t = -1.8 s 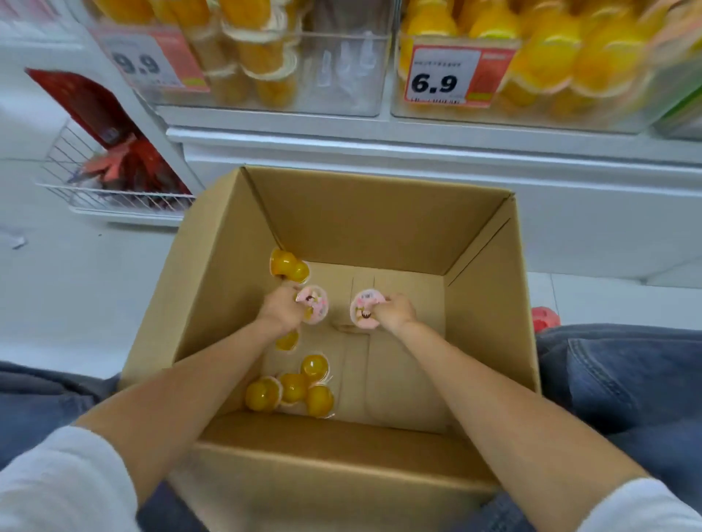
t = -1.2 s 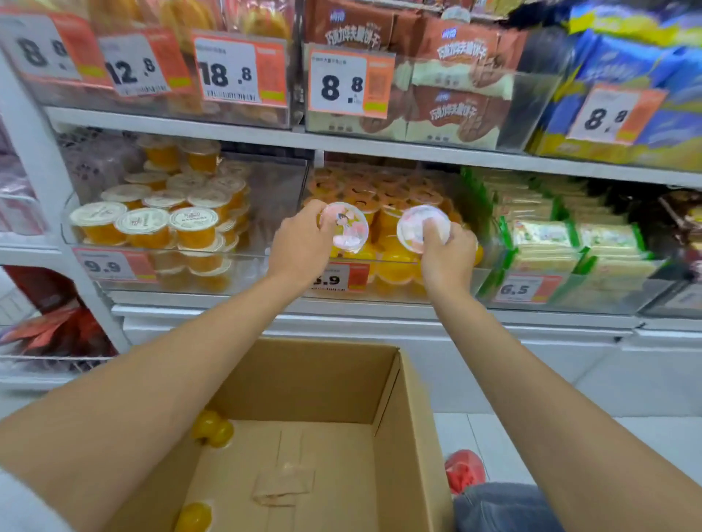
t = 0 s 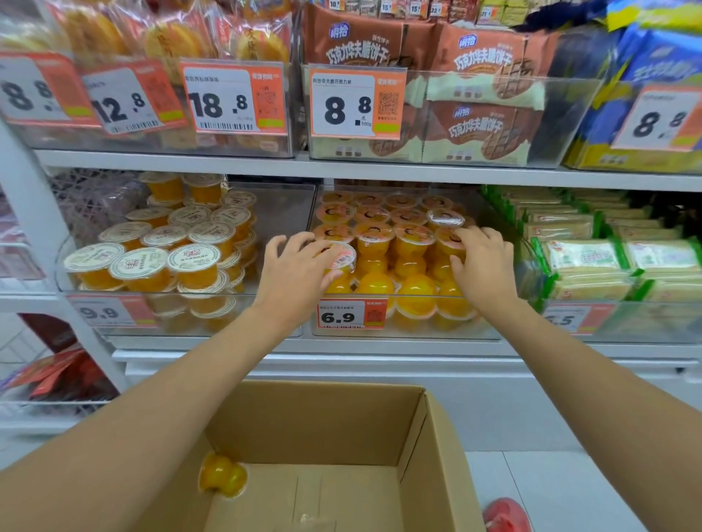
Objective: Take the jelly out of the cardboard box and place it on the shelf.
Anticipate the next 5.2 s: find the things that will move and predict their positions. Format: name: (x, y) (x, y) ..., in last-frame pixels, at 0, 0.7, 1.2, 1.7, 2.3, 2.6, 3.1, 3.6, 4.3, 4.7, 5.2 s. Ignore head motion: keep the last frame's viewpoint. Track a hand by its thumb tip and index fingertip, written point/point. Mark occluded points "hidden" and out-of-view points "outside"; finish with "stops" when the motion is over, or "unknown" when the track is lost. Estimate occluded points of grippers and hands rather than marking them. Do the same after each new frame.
orange jelly cup with pink lid: (341, 262) (328, 266) stops
orange jelly cup with pink lid: outside outside outside outside (315, 403) (383, 276) (380, 261) stops
orange jelly cup with pink lid: outside outside outside outside (366, 379) (455, 267) (417, 260) stops
left hand: (339, 271)/(338, 249) (218, 508)/(216, 509) outside outside (335, 402)/(326, 363) (401, 297)/(377, 241) (387, 276)/(376, 238) (393, 285)/(380, 234) (238, 500)/(236, 494) outside outside
right hand: (455, 256)/(455, 235) (280, 516)/(275, 506) outside outside (372, 358)/(360, 366) (448, 249)/(451, 275) (419, 249)/(429, 258) (424, 249)/(449, 247) (312, 512)/(302, 512) outside outside

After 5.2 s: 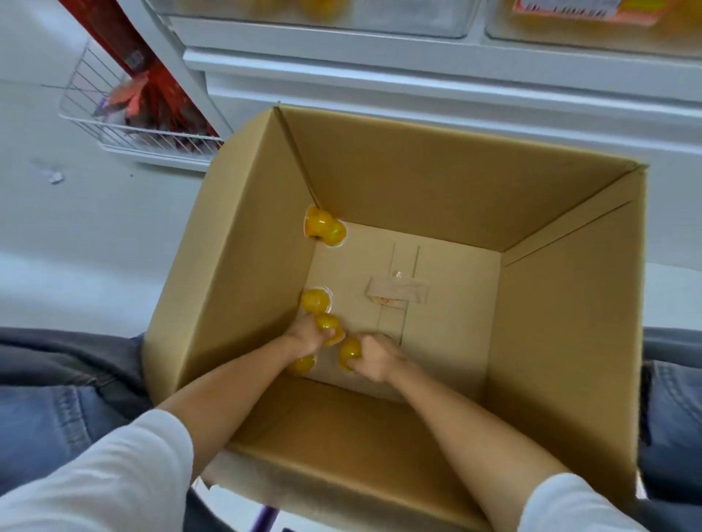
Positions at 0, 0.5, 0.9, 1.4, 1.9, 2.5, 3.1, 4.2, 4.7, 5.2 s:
orange jelly cup with pink lid: (328, 328) (453, 177) outside outside outside outside outside outside stops
orange jelly cup with pink lid: (352, 352) (520, 178) outside outside outside stops
left hand: (332, 331)/(326, 322) (434, 151)/(469, 168) outside outside outside outside outside outside (349, 233)/(347, 245) (309, 368)/(302, 342)
right hand: (346, 364)/(353, 355) (568, 142)/(502, 159) outside outside outside (618, 44)/(620, 47) (686, 7)/(684, 10) outside/(700, 4) (444, 250)/(435, 246) (359, 318)/(348, 274)

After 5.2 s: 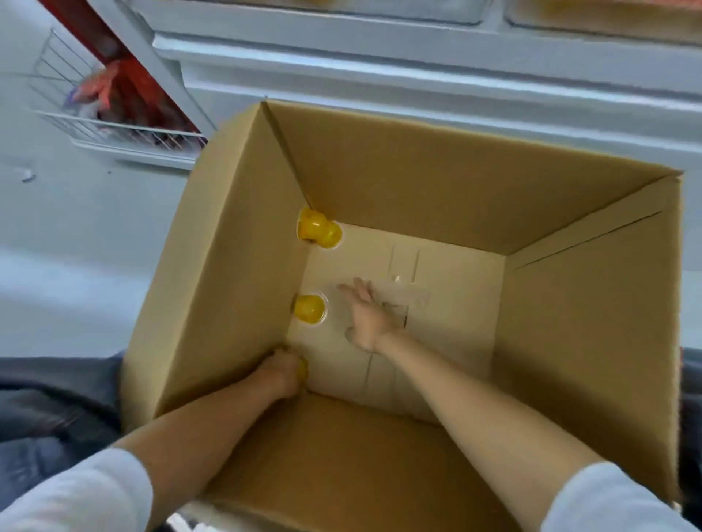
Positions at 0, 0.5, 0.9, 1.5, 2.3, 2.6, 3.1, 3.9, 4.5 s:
orange jelly cup with pink lid: (297, 369) (296, 356) (322, 331) hidden outside outside outside outside outside
orange jelly cup with pink lid: (311, 225) (306, 234) (380, 262) outside outside outside outside outside outside
left hand: (302, 383)/(294, 354) (299, 364)/(294, 349) (333, 331)/(322, 308) unknown
right hand: (354, 329)/(342, 283) (323, 244)/(314, 217) (375, 256)/(379, 246) unknown

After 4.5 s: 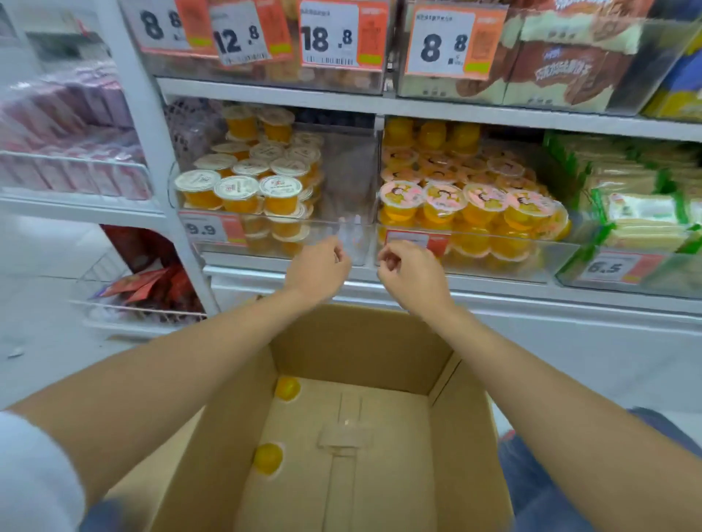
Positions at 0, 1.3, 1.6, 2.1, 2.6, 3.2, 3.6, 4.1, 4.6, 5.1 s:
orange jelly cup with pink lid: (268, 459) (281, 433) (330, 338) (440, 175) (407, 149) (400, 152) stops
orange jelly cup with pink lid: (286, 387) (311, 415) (357, 338) (495, 190) (504, 151) (492, 148) (489, 149) (497, 145) stops
left hand: (343, 251)/(340, 263) (284, 446)/(267, 427) (348, 349)/(330, 323) (456, 186)/(434, 158) (411, 158)/(394, 147) (408, 157)/(389, 137) (396, 156)/(385, 135) (396, 161)/(387, 158) (365, 245)/(366, 210) (376, 246)/(377, 214)
right hand: (384, 264)/(379, 263) (315, 431)/(311, 404) (355, 352)/(354, 322) (472, 203)/(492, 168) (498, 153)/(500, 145) (508, 155)/(506, 146) (485, 160)/(481, 153) (471, 177)/(463, 173) (428, 257)/(434, 212) (428, 287)/(419, 256)

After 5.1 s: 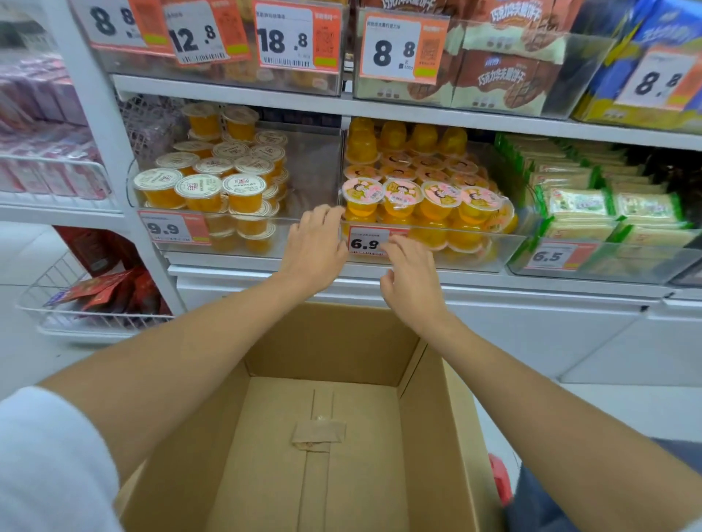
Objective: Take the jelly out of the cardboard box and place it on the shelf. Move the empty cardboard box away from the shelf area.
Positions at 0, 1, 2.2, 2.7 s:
open cardboard box: (318, 428) (301, 415) hidden hidden
left hand: (342, 238)/(342, 208) (161, 451)/(157, 455) unknown
right hand: (392, 276)/(383, 247) (452, 451)/(451, 447) unknown

